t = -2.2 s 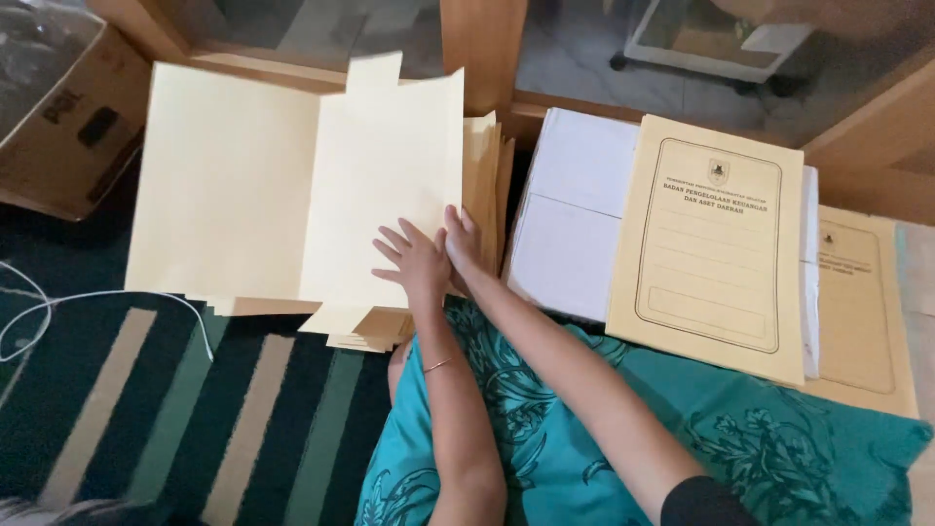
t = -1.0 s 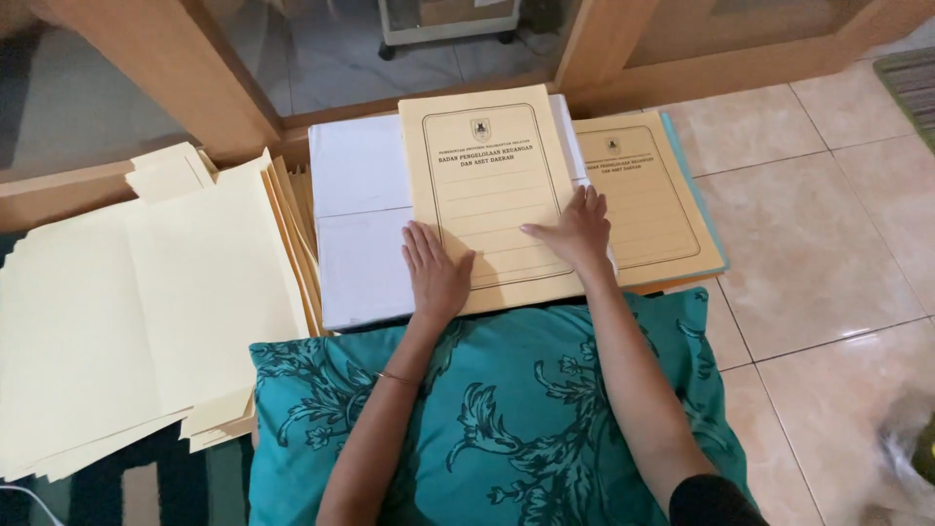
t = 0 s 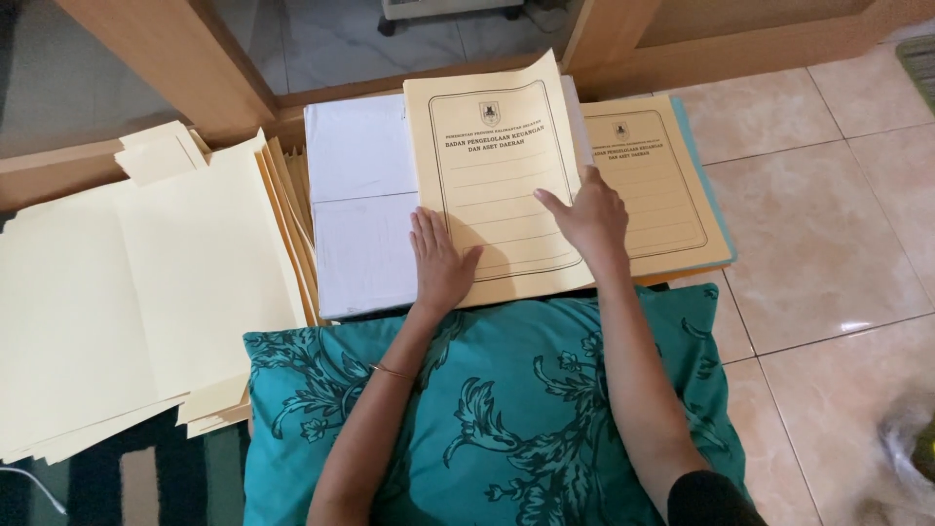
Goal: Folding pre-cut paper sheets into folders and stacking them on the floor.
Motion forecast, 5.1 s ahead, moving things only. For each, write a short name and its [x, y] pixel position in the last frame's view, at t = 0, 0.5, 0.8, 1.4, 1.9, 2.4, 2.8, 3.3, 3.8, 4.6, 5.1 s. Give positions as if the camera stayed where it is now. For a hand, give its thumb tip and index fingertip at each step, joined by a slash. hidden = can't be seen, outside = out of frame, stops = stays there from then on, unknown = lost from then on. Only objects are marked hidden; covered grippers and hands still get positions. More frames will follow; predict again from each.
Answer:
cream paper folder: [501, 184] [486, 184] [421, 183] [421, 198] [419, 198] [426, 206] [426, 207] [426, 203] [422, 200] [425, 208] [424, 209]
left hand: [484, 248]/[435, 211] [406, 206]/[384, 155] [386, 231]/[334, 180] [386, 212]/[355, 165] [462, 230]/[442, 200] [464, 233]/[437, 201] [463, 235]/[436, 202] [466, 234]/[440, 202] [464, 235]/[443, 202] [471, 238]/[445, 202] [475, 246]/[446, 205]
right hand: [540, 194]/[580, 181] [489, 222]/[455, 171] [394, 304]/[377, 242] [471, 230]/[479, 192] [459, 184]/[465, 157] [431, 121]/[444, 85] [433, 100]/[450, 70] [512, 131]/[540, 102] [543, 233]/[567, 195] [522, 129]/[557, 91] [531, 171]/[553, 131]

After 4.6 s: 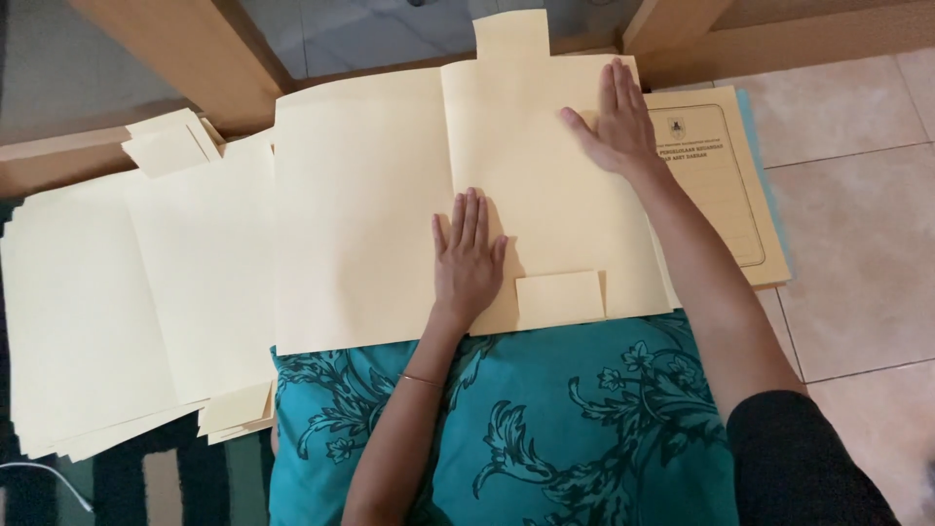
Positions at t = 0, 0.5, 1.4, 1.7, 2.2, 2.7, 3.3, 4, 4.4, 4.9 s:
cream paper folder: [453, 197] [453, 203] [457, 215] [456, 211] [447, 200] [452, 198] [453, 195] [457, 219] [452, 229] [381, 239]
left hand: [506, 239]/[479, 197] [511, 248]/[480, 200] [536, 324]/[509, 242] [542, 322]/[510, 237] [505, 164]/[465, 126] [499, 128]/[462, 90] [495, 126]/[460, 89] [530, 254]/[497, 210] [560, 321]/[524, 246] [522, 267]/[462, 208]
right hand: [568, 112]/[611, 66] [578, 163]/[605, 115] [564, 316]/[563, 243] [547, 322]/[553, 244] [548, 304]/[548, 242] [551, 196]/[570, 147] [561, 166]/[596, 125] [605, 212]/[657, 183] [639, 209]/[644, 206] [664, 192]/[657, 184]

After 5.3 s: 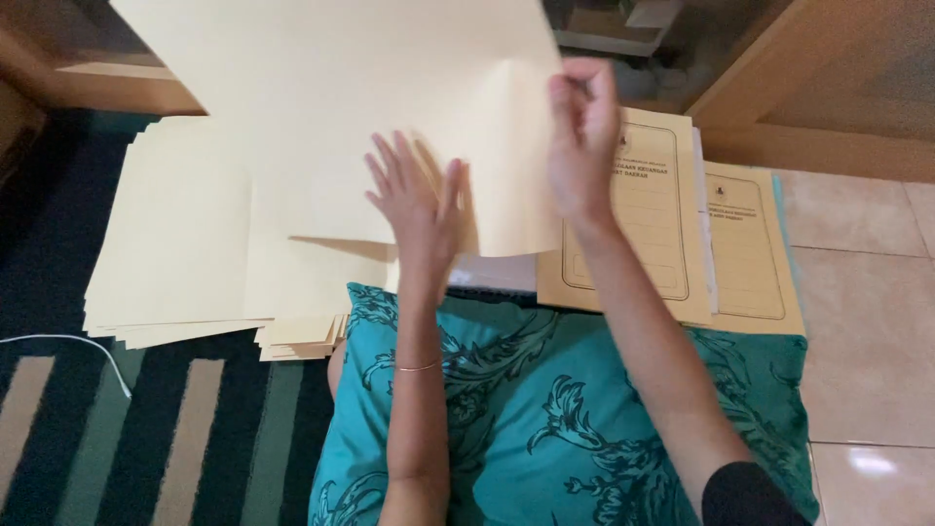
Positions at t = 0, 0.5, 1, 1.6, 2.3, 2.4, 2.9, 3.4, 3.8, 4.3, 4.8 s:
cream paper folder: [380, 102] [241, 209] [275, 218] stops
cream paper folder: [631, 216] [631, 216] [631, 216] [631, 216] [625, 205] [624, 204] [655, 195] [595, 180] [544, 192] [537, 198] [537, 198]
left hand: [458, 160]/[393, 132] [372, 204]/[340, 219] [506, 178]/[484, 173] [576, 257]/[554, 215] [580, 257]/[557, 214] [580, 256]/[556, 215] [599, 196]/[578, 168] [592, 204]/[580, 168] [561, 232]/[552, 198] stops
right hand: [549, 82]/[554, 70] [383, 209]/[387, 201] [502, 172]/[496, 168] [646, 234]/[696, 233] [691, 235]/[701, 223] [690, 237]/[694, 230] [727, 185]/[680, 161] [561, 231]/[560, 190] [566, 219]/[569, 197] [553, 147]/[578, 117] [590, 120]/[615, 99]

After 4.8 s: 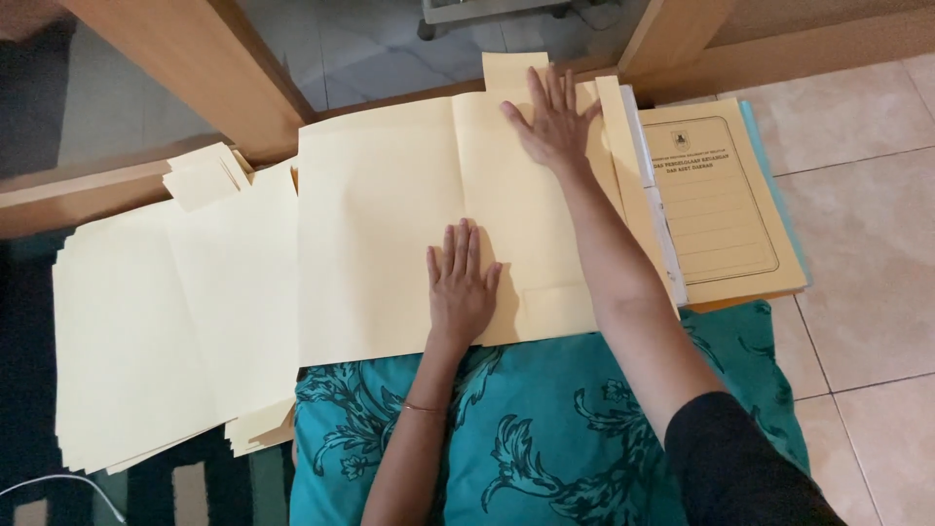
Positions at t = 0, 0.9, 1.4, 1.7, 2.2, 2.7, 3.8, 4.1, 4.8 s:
cream paper folder: [465, 219] [474, 219] [474, 217] [477, 209] [475, 210] [473, 209] [485, 214] [483, 209] [491, 195]
left hand: [500, 265]/[472, 228] [507, 267]/[484, 228] [516, 265]/[484, 224] [528, 248]/[486, 196] [511, 134]/[468, 99] [508, 158]/[477, 127] [577, 319]/[551, 249] [576, 312]/[550, 245] [529, 108]/[483, 76]
right hand: [504, 109]/[530, 71] [614, 282]/[642, 232] [590, 158]/[622, 109] [584, 128]/[625, 77] [579, 176]/[606, 124] [623, 307]/[593, 229] [578, 192]/[611, 144] [563, 128]/[602, 85] [569, 250]/[574, 199]

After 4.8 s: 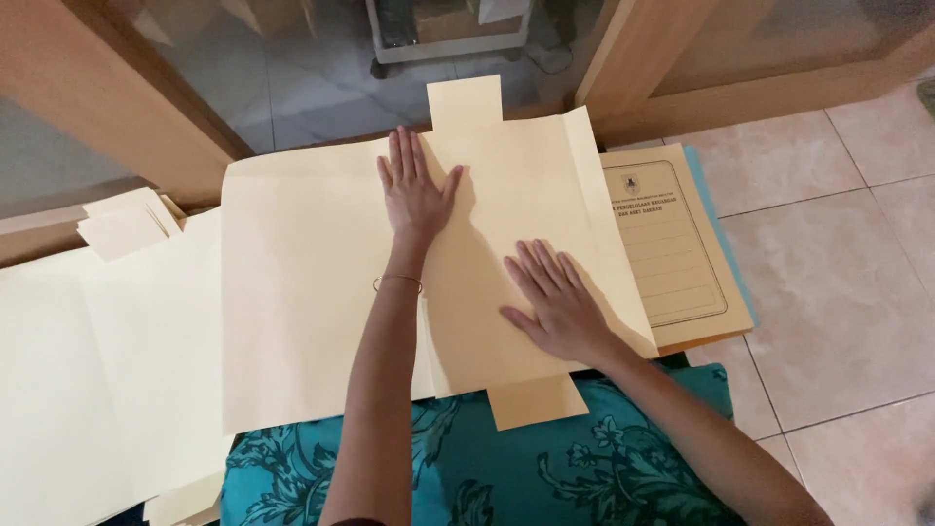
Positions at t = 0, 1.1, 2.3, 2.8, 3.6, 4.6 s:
cream paper folder: [419, 260] [383, 307] [79, 380] [100, 395] stops
cream paper folder: hidden hidden [501, 249] [501, 249] [501, 249] [412, 277]
left hand: [461, 167]/[414, 134] [483, 317]/[445, 272] [218, 328]/[210, 328] [370, 314]/[330, 283] [468, 323]/[406, 293] [385, 346]/[323, 340]
right hand: [505, 314]/[508, 260] [576, 265]/[576, 250] [233, 334]/[237, 315] [367, 280]/[364, 269] [552, 290]/[594, 280] [412, 371]/[408, 325]

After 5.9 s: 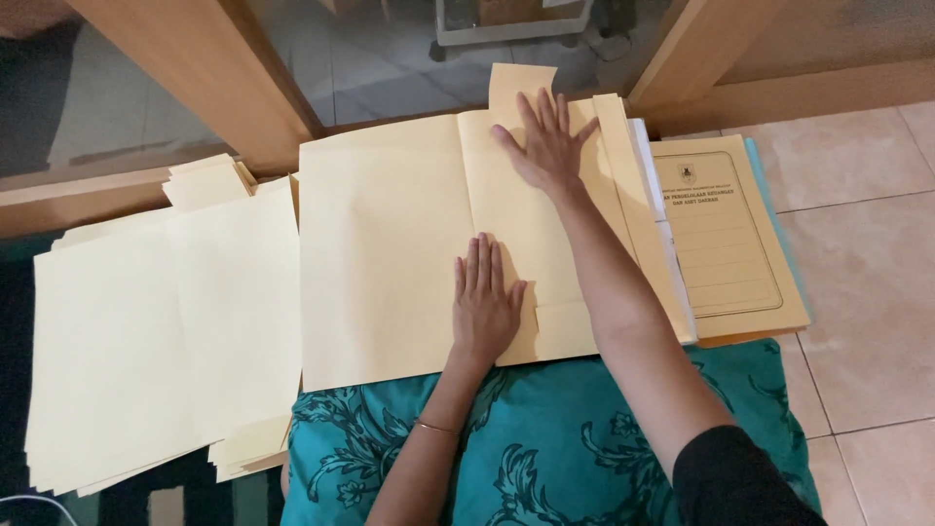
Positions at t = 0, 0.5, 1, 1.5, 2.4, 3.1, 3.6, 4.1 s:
left hand: [524, 283]/[492, 244] [528, 284]/[493, 245] [528, 289]/[496, 249] [534, 287]/[499, 250] [521, 150]/[486, 119] [574, 352]/[535, 263] [587, 363]/[544, 274] [579, 335]/[543, 270]
right hand: [496, 131]/[522, 96] [592, 163]/[633, 128] [605, 287]/[639, 238] [586, 187]/[623, 145] [611, 287]/[618, 233] [616, 351]/[615, 251] [605, 305]/[628, 233] [589, 197]/[623, 152]

